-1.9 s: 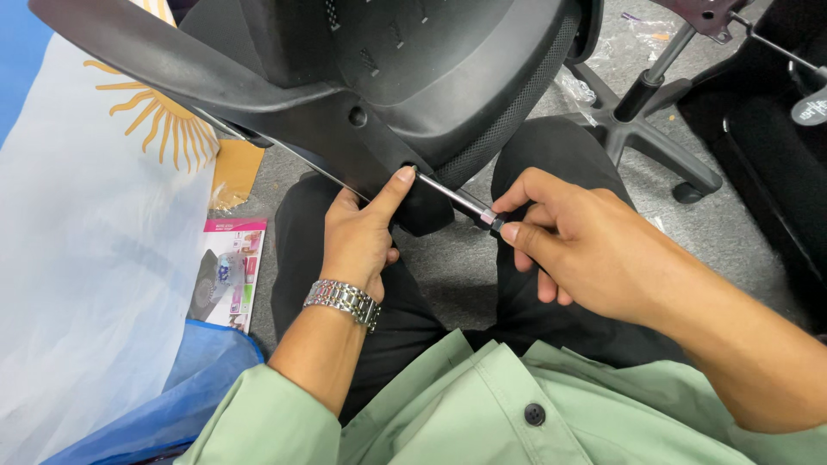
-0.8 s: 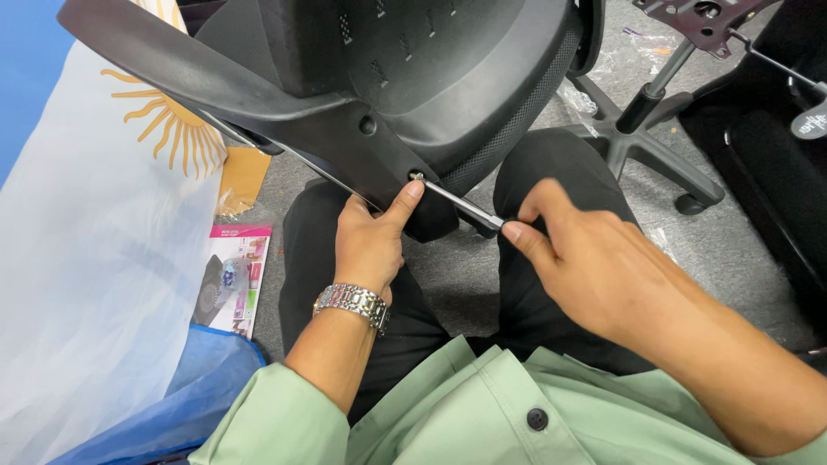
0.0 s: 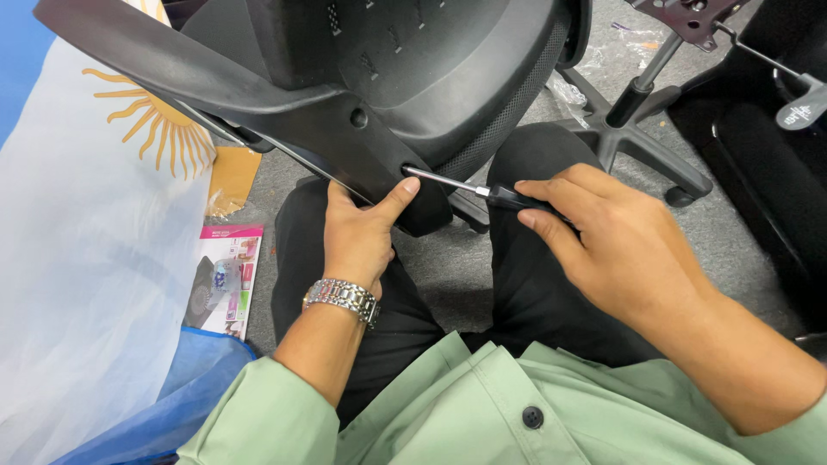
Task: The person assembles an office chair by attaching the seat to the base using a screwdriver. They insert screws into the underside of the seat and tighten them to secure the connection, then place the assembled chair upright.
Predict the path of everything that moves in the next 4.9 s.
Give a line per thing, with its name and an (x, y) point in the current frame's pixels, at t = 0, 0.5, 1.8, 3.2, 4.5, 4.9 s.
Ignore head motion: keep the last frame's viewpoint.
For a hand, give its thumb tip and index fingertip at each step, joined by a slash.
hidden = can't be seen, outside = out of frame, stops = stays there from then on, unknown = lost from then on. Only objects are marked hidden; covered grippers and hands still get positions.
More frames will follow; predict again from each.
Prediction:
black office chair with armrests: (372, 65) (378, 70) (369, 40) (378, 43) (367, 47) (364, 42)
left hand: (416, 180)/(374, 172) (399, 168)/(379, 171) (410, 171)/(377, 165) (417, 166)/(380, 155) (408, 161)/(382, 148) (406, 164)/(384, 153)
right hand: (530, 222)/(529, 198) (532, 209)/(533, 198) (530, 232)/(557, 202) (550, 190)/(550, 183) (533, 212)/(545, 195) (539, 189)/(538, 197)

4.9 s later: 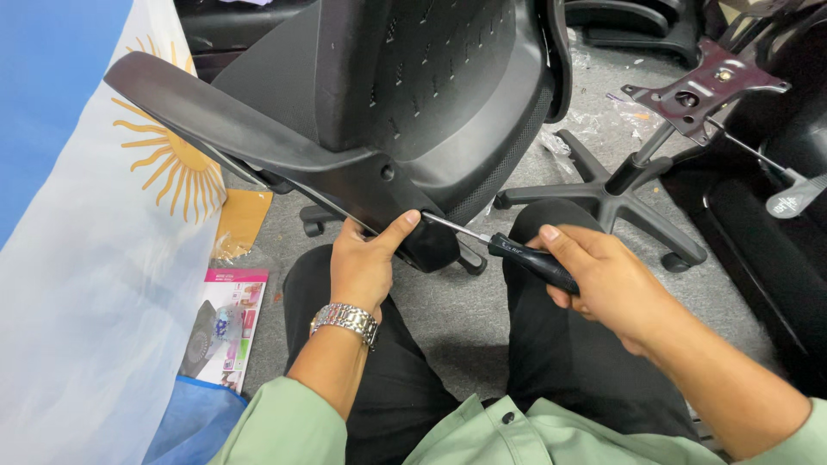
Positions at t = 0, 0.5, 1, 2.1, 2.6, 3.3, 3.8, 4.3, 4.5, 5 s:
black-handled screwdriver: (503, 247) (497, 249) (491, 248) (492, 242) (486, 255) (484, 253) (480, 251) (482, 256) (477, 257) (471, 263)
black office chair with armrests: (385, 106) (382, 105) (377, 100) (374, 102) (373, 103) (371, 106) (368, 103) stops
left hand: (416, 214)/(393, 202) (413, 214)/(392, 202) (408, 210)/(390, 206) (408, 211)/(379, 210) (406, 216)/(379, 212) (404, 216)/(377, 212) (403, 217)/(374, 213) stops
right hand: (538, 244)/(535, 250) (534, 255)/(531, 247) (526, 267)/(524, 248) (507, 272)/(517, 247) (509, 259)/(511, 264) (485, 266)/(493, 249) (491, 256)/(493, 265) (484, 243)/(470, 279) (477, 264)/(492, 281) (470, 257)/(472, 288)

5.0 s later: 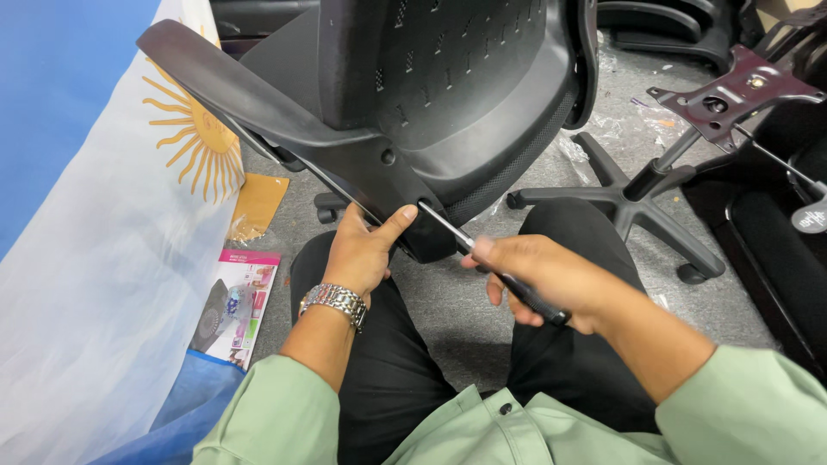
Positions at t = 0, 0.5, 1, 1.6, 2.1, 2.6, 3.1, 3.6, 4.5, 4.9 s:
black-handled screwdriver: (483, 258) (480, 255) (522, 253) outside (655, 37) (704, 34) (594, 134) (589, 147) (590, 157) (602, 146)
black office chair with armrests: (385, 96) (380, 95) (407, 80) (388, 67) (379, 73) (363, 87) (362, 89) (365, 90) (369, 84) (369, 84)
left hand: (414, 208)/(387, 202) (405, 207)/(378, 201) (348, 193)/(320, 191) (259, 138)/(246, 137) (544, 175)/(507, 209) (476, 153)/(507, 201) (531, 147)/(505, 162) (533, 147)/(511, 155) (536, 144)/(514, 148) (531, 142)/(504, 147)
right hand: (482, 252)/(483, 283) (485, 228)/(455, 269) (500, 264)/(509, 279) outside outside (666, 19)/(669, 24) (595, 113)/(591, 128) (585, 99)/(565, 141) (584, 128)/(562, 141) (576, 117)/(574, 141)

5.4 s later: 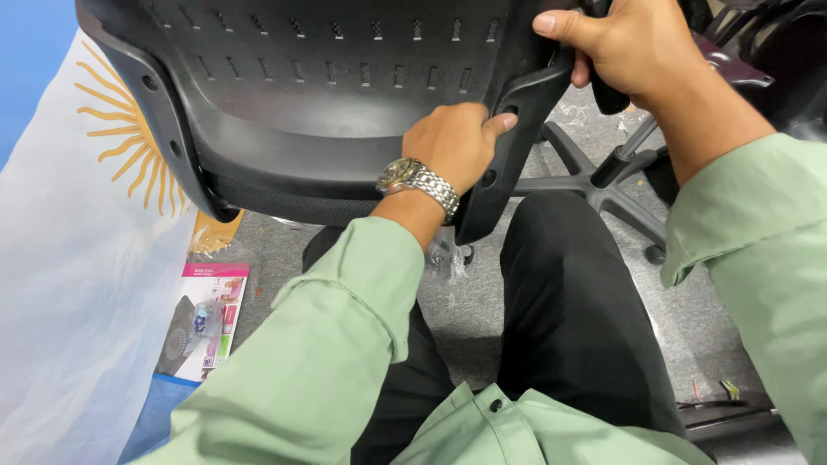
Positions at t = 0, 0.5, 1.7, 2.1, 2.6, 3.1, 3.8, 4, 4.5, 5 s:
black-handled screwdriver: (607, 78) (598, 73) (604, 41) (530, 159) (533, 159) (589, 132) (680, 120) (709, 47) (650, 112) (659, 115)
black office chair with armrests: (332, 80) (328, 82) (329, 85) (338, 80) (338, 80) (350, 82) (368, 111) (363, 111) (358, 124) (357, 124)
small metal screw: hidden hidden hidden (472, 156) (506, 136) (539, 116) hidden hidden hidden hidden
left hand: (509, 117)/(476, 146) (513, 127)/(476, 136) (513, 116)/(465, 140) (436, 67)/(491, 121) (509, 83)/(495, 133) (529, 119)/(508, 121) (602, 124)/(573, 140) (594, 115)/(568, 137) (578, 114)/(559, 135) (579, 112)/(562, 102)
right hand: (542, 18)/(562, 31) (548, 16)/(562, 29) (556, 28)/(563, 11) (487, 162)/(480, 155) (493, 170)/(496, 170) (544, 126)/(551, 122) (634, 106)/(665, 38) (648, 49)/(664, 39) (646, 48)/(650, 65) (665, 48)/(658, 71)

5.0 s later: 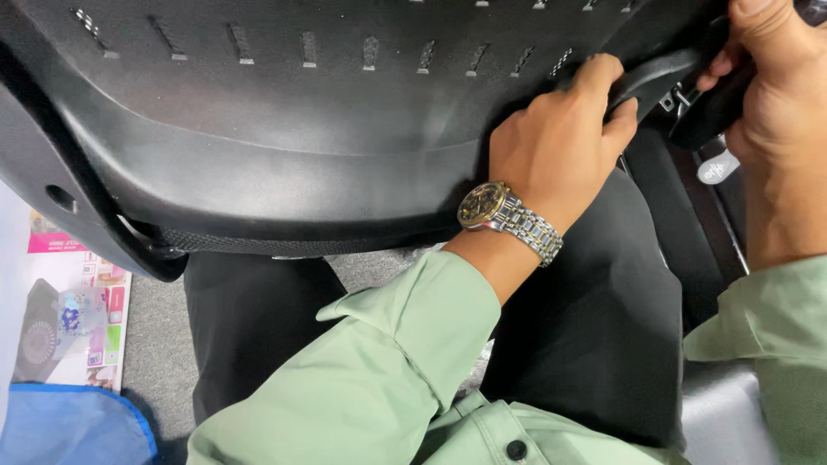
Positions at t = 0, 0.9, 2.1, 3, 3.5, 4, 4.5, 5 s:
black-handled screwdriver: (713, 107) (738, 107) (660, 228) (691, 226) (680, 222) (681, 218) (687, 221) (673, 225)
black office chair with armrests: (317, 80) (317, 75) (387, 32) (382, 34) (381, 34) (385, 35) (391, 36) (384, 36)
left hand: (633, 97)/(610, 79) (641, 103)/(609, 85) (640, 90)/(611, 90) (638, 94)/(611, 93) (634, 93)/(608, 91) (634, 95)/(605, 94) (638, 101)/(607, 100) (647, 108)/(639, 141)
right hand: (751, 16)/(728, 46) (752, 4)/(762, 19) (660, 211)/(659, 162) (677, 214)/(683, 166) (675, 210)/(676, 163) (676, 211)/(676, 164) (720, 182)/(661, 167) (663, 235)/(652, 210)

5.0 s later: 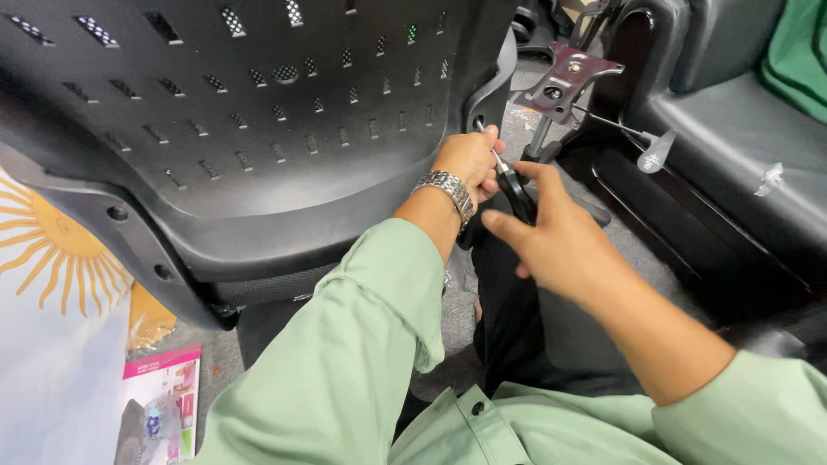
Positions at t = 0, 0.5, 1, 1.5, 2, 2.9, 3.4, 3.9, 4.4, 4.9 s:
black-handled screwdriver: (512, 186) (506, 173) (509, 148) (516, 145) (505, 146) (506, 131) (503, 127) (508, 137) stops
black office chair with armrests: (295, 142) (289, 139) (287, 136) (291, 133) (284, 134) (291, 130) (294, 130) (287, 128) (287, 138) (276, 140)
left hand: (493, 125)/(501, 146) (482, 109)/(479, 144) (470, 127)/(444, 130) (475, 119)/(446, 122) (468, 116)/(444, 118) (472, 112)/(449, 109) (469, 109)/(445, 111) (466, 109)/(446, 112) (483, 91)/(490, 118) (468, 99)/(454, 123)
right hand: (504, 193)/(500, 183) (523, 177)/(512, 181) (512, 160)/(512, 146) (515, 150)/(527, 141) (512, 147)/(510, 163) (513, 140)/(529, 140) (502, 127)/(510, 139) (521, 127)/(495, 144) (517, 119)/(503, 148) (517, 169)/(531, 133)

